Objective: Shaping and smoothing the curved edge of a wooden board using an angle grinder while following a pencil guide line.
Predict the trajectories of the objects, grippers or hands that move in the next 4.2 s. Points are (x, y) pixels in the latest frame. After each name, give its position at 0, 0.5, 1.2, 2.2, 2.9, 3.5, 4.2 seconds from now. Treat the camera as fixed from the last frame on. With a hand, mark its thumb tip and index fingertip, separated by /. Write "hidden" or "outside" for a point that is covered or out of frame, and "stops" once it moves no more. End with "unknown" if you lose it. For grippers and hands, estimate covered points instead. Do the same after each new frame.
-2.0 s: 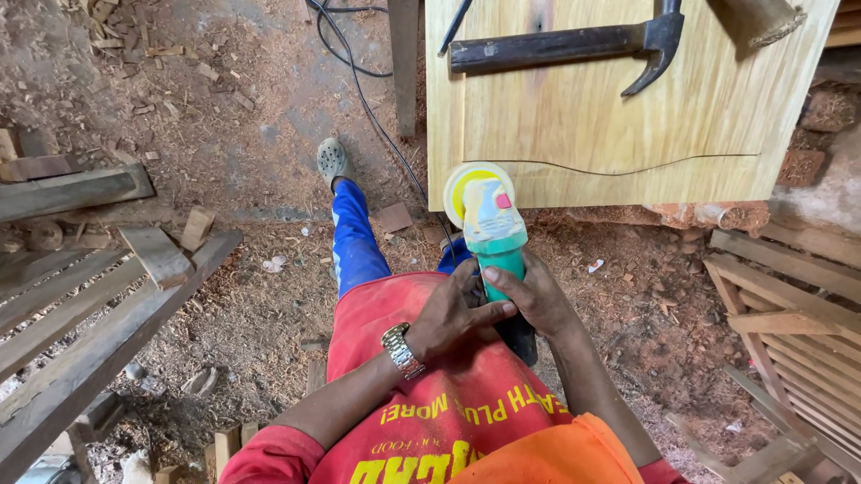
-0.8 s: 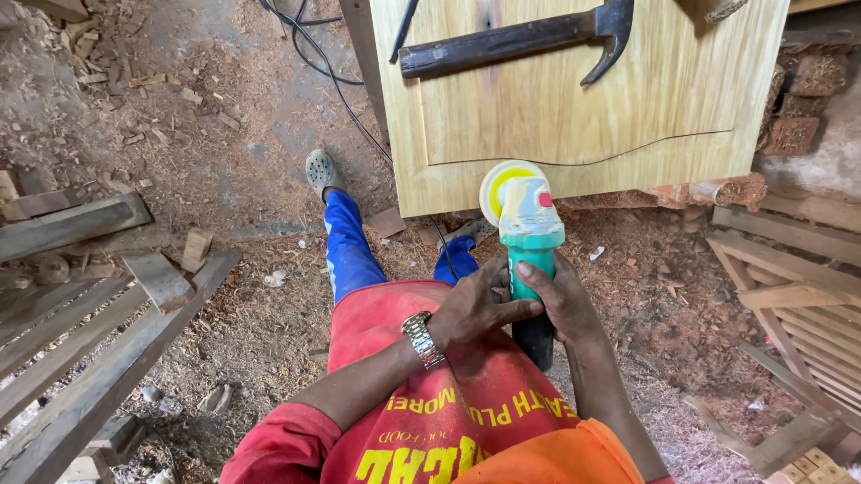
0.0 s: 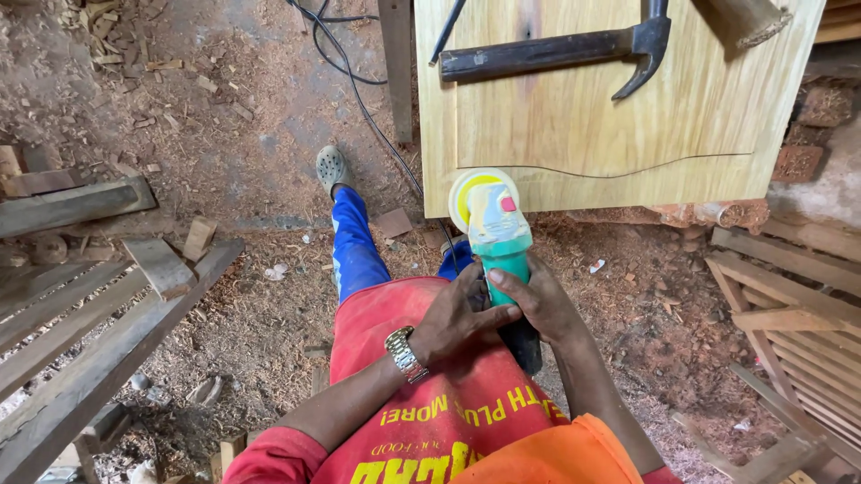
teal angle grinder with yellow sanding disc: (502, 254) (476, 258) (516, 259) (500, 263) (509, 256) (548, 260) (484, 259)
left hand: (514, 313)/(505, 261) (490, 314)/(479, 278) (523, 314)/(516, 265) (510, 319)/(502, 277) (518, 311)/(510, 265) (548, 321)/(541, 264) (496, 313)/(480, 271)
right hand: (497, 273)/(489, 250) (468, 279)/(460, 250) (508, 280)/(502, 254) (493, 285)/(487, 258) (502, 277)/(494, 253) (538, 278)/(530, 255) (476, 282)/(469, 253)

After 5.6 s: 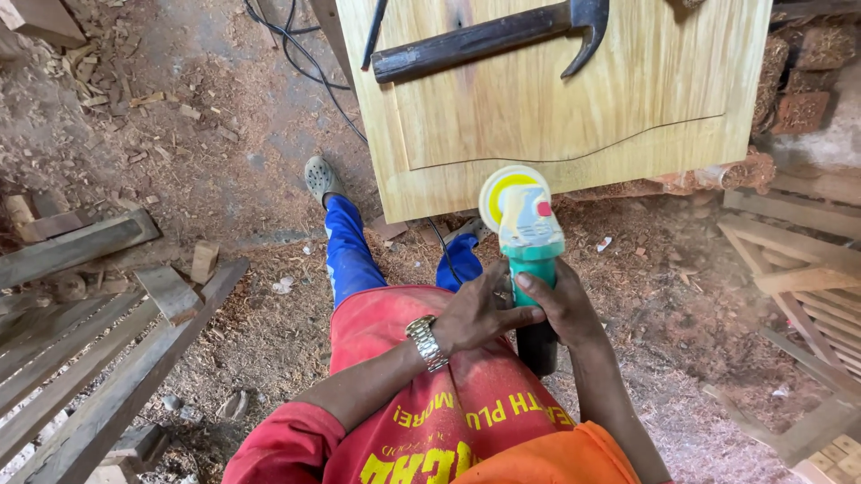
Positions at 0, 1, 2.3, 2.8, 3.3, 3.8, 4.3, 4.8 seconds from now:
teal angle grinder with yellow sanding disc: (531, 257) (475, 250) (523, 246) (481, 248) (470, 247) (520, 243) (526, 249) (464, 259)
left hand: (537, 318)/(521, 261) (490, 307)/(476, 268) (531, 309)/(514, 262) (494, 306)/(481, 270) (484, 304)/(470, 277) (527, 306)/(512, 255) (532, 310)/(517, 258) (480, 312)/(463, 254)
right hand: (524, 275)/(517, 253) (469, 273)/(460, 249) (518, 265)/(509, 244) (475, 267)/(466, 248) (462, 269)/(453, 246) (514, 264)/(503, 244) (519, 268)/(511, 245) (457, 282)/(452, 251)

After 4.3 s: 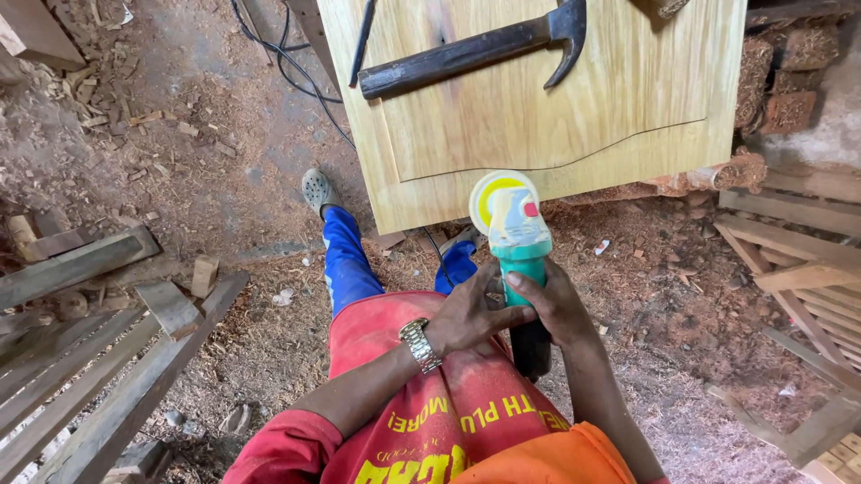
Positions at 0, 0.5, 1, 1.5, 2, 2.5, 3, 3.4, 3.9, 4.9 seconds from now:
teal angle grinder with yellow sanding disc: (521, 257) (460, 268) (459, 265) (518, 261) (536, 259) (476, 269) (434, 276) (429, 272) (491, 266) (505, 259)
left hand: (528, 317)/(513, 265) (478, 320)/(460, 263) (477, 318)/(460, 265) (524, 316)/(511, 262) (540, 318)/(530, 267) (491, 322)/(473, 262) (455, 326)/(437, 272) (449, 320)/(433, 279) (501, 319)/(484, 264) (518, 314)/(499, 259)
right hand: (514, 275)/(506, 253) (454, 291)/(449, 260) (453, 291)/(447, 264) (510, 279)/(505, 257) (529, 277)/(523, 257) (470, 289)/(464, 265) (428, 300)/(422, 270) (422, 299)/(417, 272) (483, 288)/(477, 265) (499, 281)/(489, 257)

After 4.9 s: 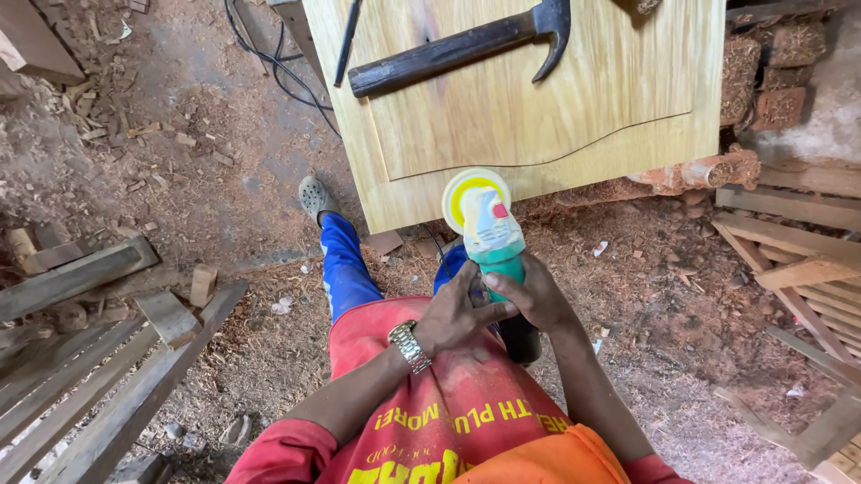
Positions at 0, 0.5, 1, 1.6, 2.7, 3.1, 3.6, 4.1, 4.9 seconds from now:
teal angle grinder with yellow sanding disc: (498, 257) (505, 256) (543, 257) (559, 254) (503, 248) (547, 249) (555, 250) (513, 247) (555, 249)
left hand: (511, 311)/(493, 258) (518, 310)/(496, 254) (550, 310)/(530, 256) (566, 311)/(549, 261) (516, 303)/(500, 260) (556, 304)/(538, 258) (564, 308)/(544, 263) (527, 303)/(511, 258) (562, 308)/(541, 266)
right hand: (492, 279)/(483, 256) (498, 277)/(490, 253) (535, 274)/(527, 250) (552, 270)/(542, 249) (496, 270)/(486, 252) (538, 266)/(528, 245) (550, 263)/(540, 245) (508, 264)/(496, 243) (548, 265)/(538, 245)

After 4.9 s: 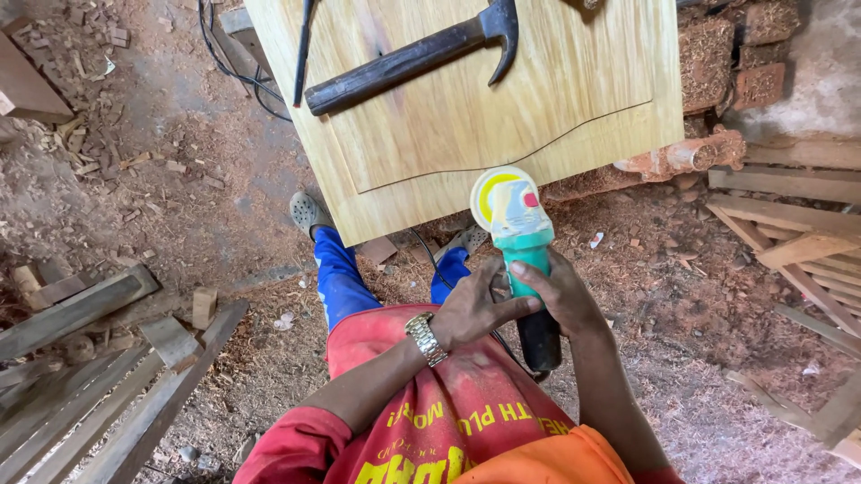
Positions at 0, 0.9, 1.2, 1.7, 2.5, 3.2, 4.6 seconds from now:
teal angle grinder with yellow sanding disc: (523, 250) (489, 255) (516, 257) (464, 264) (565, 255) (638, 241) (552, 253)
left hand: (533, 308)/(513, 267) (501, 307)/(484, 258) (522, 312)/(510, 264) (482, 314)/(464, 267) (571, 307)/(551, 262) (647, 299)/(619, 246) (605, 284)/(564, 247)
right hand: (517, 266)/(508, 247) (482, 273)/(473, 252) (506, 272)/(499, 252) (459, 290)/(453, 266) (557, 268)/(548, 250) (634, 253)/(618, 235) (564, 275)/(540, 258)

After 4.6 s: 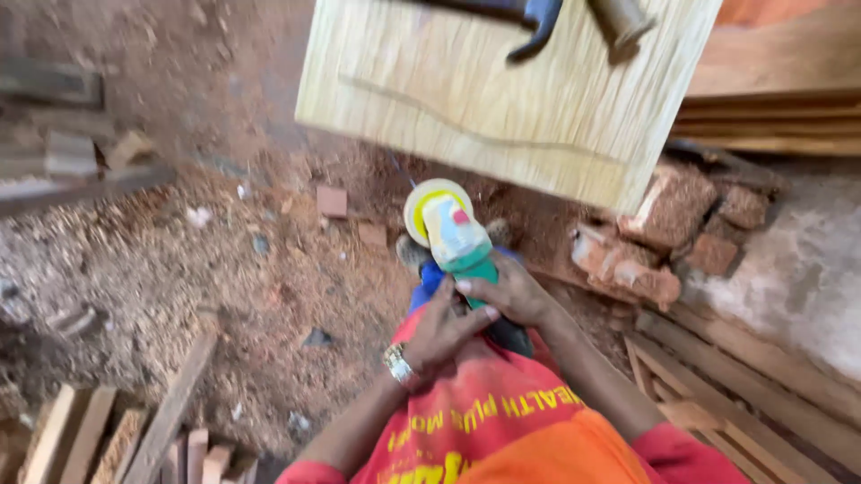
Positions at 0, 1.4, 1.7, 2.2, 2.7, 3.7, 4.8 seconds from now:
teal angle grinder with yellow sanding disc: (468, 263) (481, 234) (477, 233) (501, 239) (528, 243) (584, 266) (556, 265)
left hand: (494, 313)/(481, 266) (502, 285)/(495, 254) (502, 283)/(494, 243) (516, 289)/(511, 250) (539, 296)/(537, 259) (591, 317)/(590, 277) (569, 322)/(565, 281)
right hand: (466, 287)/(457, 265) (473, 256)/(467, 230) (471, 255)/(466, 229) (492, 260)/(488, 236) (520, 264)/(514, 247) (575, 282)/(569, 257) (550, 284)/(542, 265)

